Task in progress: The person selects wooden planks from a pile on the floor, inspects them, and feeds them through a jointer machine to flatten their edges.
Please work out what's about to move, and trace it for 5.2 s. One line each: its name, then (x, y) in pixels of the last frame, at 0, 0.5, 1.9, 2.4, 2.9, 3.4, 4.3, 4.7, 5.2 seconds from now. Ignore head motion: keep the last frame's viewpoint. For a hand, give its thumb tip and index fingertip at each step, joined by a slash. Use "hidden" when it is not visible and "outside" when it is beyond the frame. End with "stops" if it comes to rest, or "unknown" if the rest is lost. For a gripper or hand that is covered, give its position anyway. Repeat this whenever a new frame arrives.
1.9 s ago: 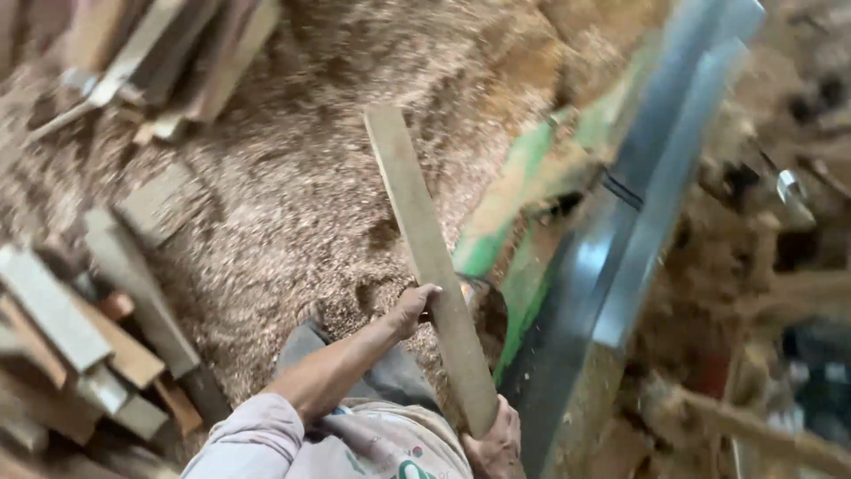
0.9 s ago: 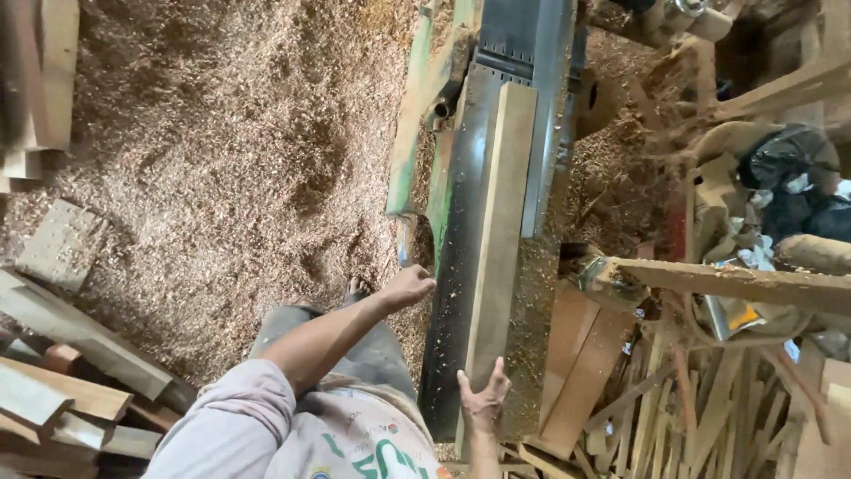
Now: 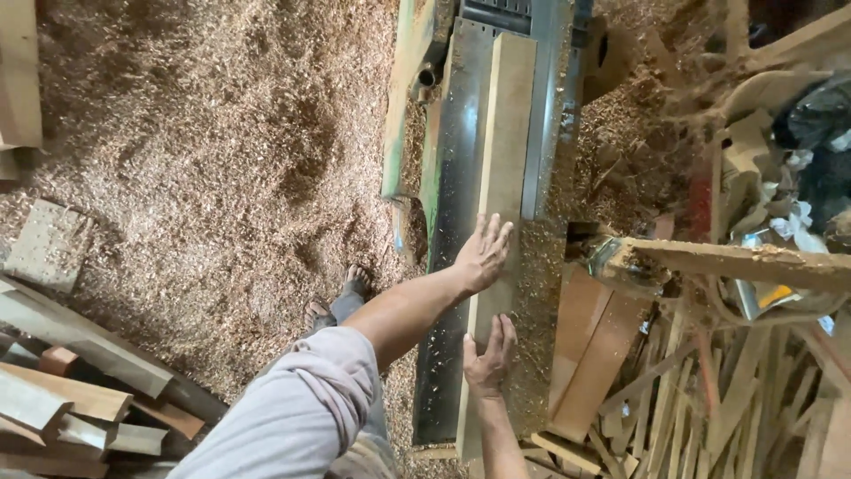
long pale wooden plank: (496, 239) (499, 220) (518, 62) (514, 6) outside outside outside outside outside
left hand: (493, 258)/(505, 238) (499, 229)/(510, 212) (504, 81)/(510, 39) (237, 234)/(215, 230) (303, 157)/(279, 158) (299, 135)/(279, 141) (382, 15)/(398, 51) (371, 48)/(368, 63) (298, 126)/(337, 113)
right hand: (468, 334)/(494, 317) (472, 309)/(498, 289) (495, 157)/(508, 132) (500, 76)/(512, 48) outside outside outside outside (426, 42)/(367, 30)

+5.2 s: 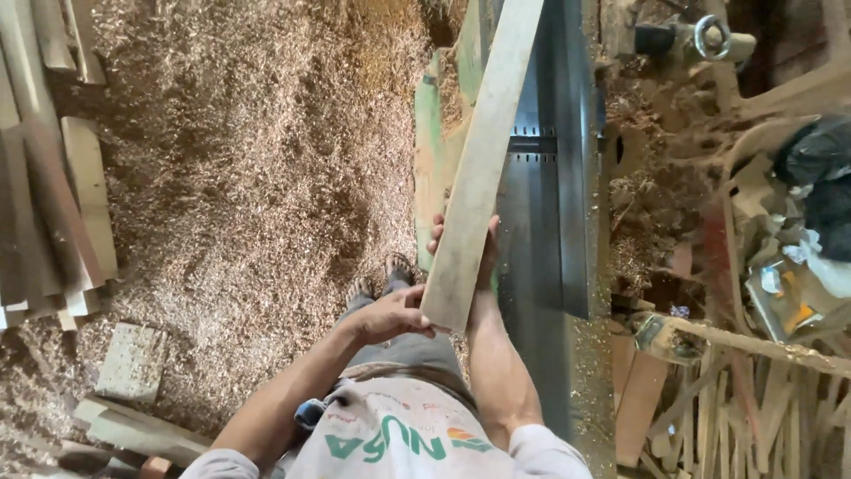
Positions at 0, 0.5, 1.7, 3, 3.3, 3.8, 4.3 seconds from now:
long pale wooden plank: (484, 153) (502, 240) (548, 380) (565, 330) (560, 300) (560, 271) (560, 229)
left hand: (430, 326)/(447, 297) (479, 267)/(468, 246) (560, 412)/(554, 404) (563, 320)/(579, 293) (557, 309)/(567, 277) (560, 274)/(565, 248) (564, 233)/(578, 204)
right hand: (499, 219)/(446, 208) (504, 321)/(491, 320) outside (540, 436)/(580, 422) unknown

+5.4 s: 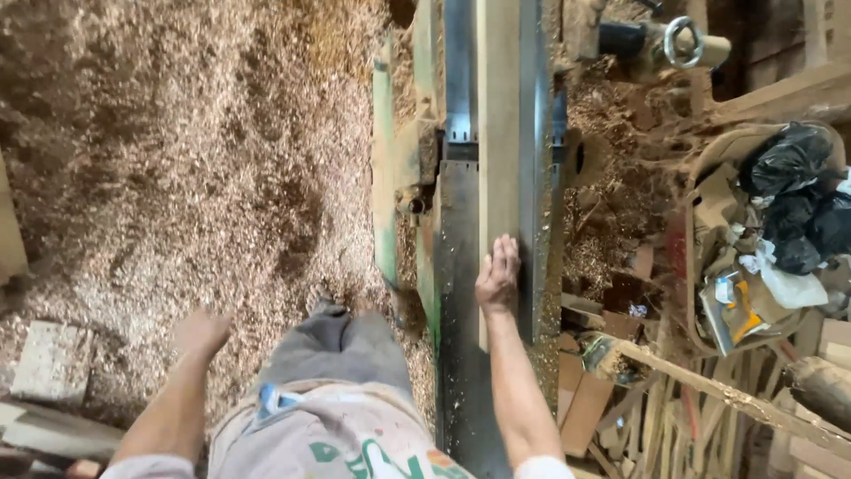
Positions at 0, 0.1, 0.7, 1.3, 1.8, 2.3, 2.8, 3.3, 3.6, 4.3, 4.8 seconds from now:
long pale wooden plank: (500, 153) (499, 144) (493, 84) outside outside outside outside (397, 19) (398, 41) (392, 59) (386, 51)
left hand: (245, 314)/(220, 330) (212, 372)/(183, 397) (250, 315)/(234, 324) (277, 163)/(263, 169) (240, 208)/(228, 226) (334, 120)/(326, 124) (370, 151)/(361, 173) (327, 157)/(336, 164) (312, 164)/(328, 165) (325, 198)/(342, 230) (318, 187)/(344, 224)
right hand: (487, 255)/(496, 237) (488, 241)/(496, 224) (484, 149)/(492, 131) (482, 50)/(490, 30) outside outside (409, 83)/(382, 95) (360, 165)/(367, 155) (372, 168)/(370, 155) (305, 243)/(344, 203) (376, 223)/(370, 206)

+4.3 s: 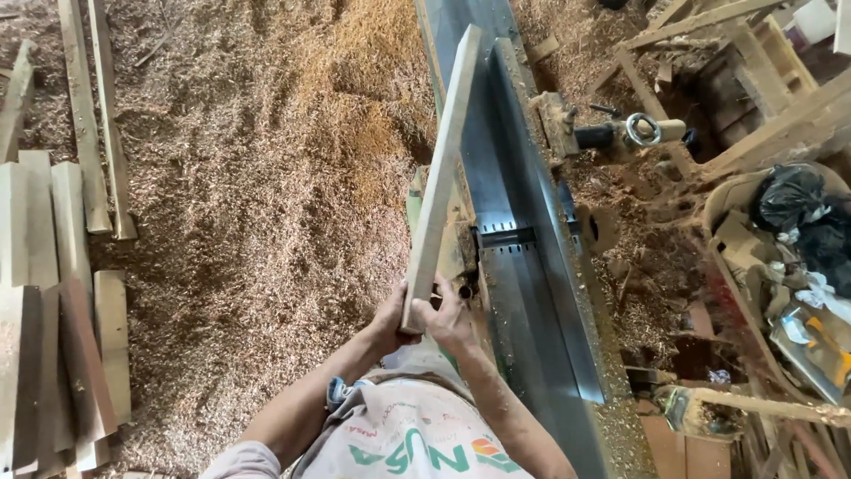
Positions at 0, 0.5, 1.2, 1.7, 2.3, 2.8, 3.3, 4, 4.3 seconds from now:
long pale wooden plank: (444, 173) (439, 170) (395, 241) (342, 309) (354, 354) (351, 351) (497, 373) (580, 397) (574, 382)
right hand: (405, 305)/(425, 274) (449, 288)/(441, 278) (399, 234)/(404, 244) (360, 282)/(360, 280) (374, 341)/(378, 298) (450, 414)/(452, 426) outside outside outside

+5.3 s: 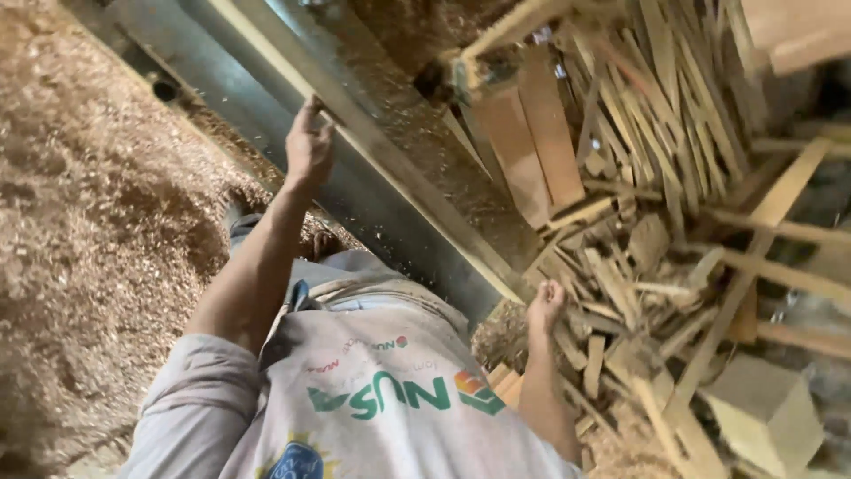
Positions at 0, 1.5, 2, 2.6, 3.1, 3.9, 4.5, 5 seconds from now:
long pale wooden plank: (359, 140) (350, 123) (296, 77) outside outside outside (353, 138) (280, 56)
left hand: (336, 123)/(317, 96) (332, 100)/(291, 72) (273, 39)/(225, 10) outside (151, 304)/(151, 319) (200, 36)/(138, 1) (364, 139)/(331, 114) (281, 49)/(245, 21)
right hand: (544, 281)/(551, 280) (456, 246)/(457, 214) (383, 175)/(373, 142) (239, 33)/outside outside (297, 94)/(274, 50) (459, 245)/(453, 221) (399, 183)/(390, 157)

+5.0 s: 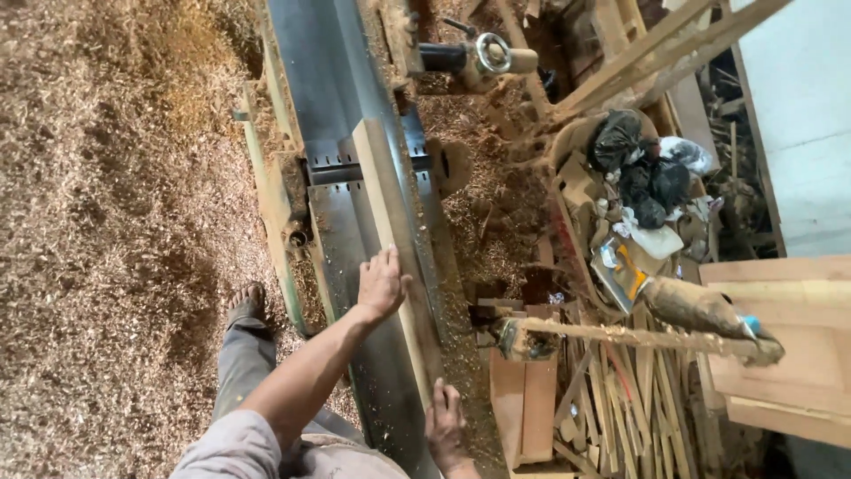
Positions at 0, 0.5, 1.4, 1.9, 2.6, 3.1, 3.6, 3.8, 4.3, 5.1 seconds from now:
long pale wooden plank: (402, 273) (377, 178) (347, 53) (340, 63) (413, 298) (411, 290) (393, 225) (381, 191) (357, 125) (339, 54)
left hand: (409, 274)/(395, 245) (378, 167)/(366, 146) (154, 476)/outside (151, 227)/(121, 217) (420, 294)/(401, 270) (424, 291)/(401, 267) (401, 217)/(380, 190) (392, 179)/(368, 151) (314, 67)/(300, 62) (123, 342)/(120, 354)
right hand: (434, 404)/(438, 380) (398, 297)/(406, 271) (358, 57)/(354, 30) (355, 89)/(351, 58) (443, 434)/(451, 409) (445, 441)/(450, 416) (421, 360)/(428, 336) (407, 320)/(415, 295) (374, 205)/(380, 181) (349, 60)/(347, 28)

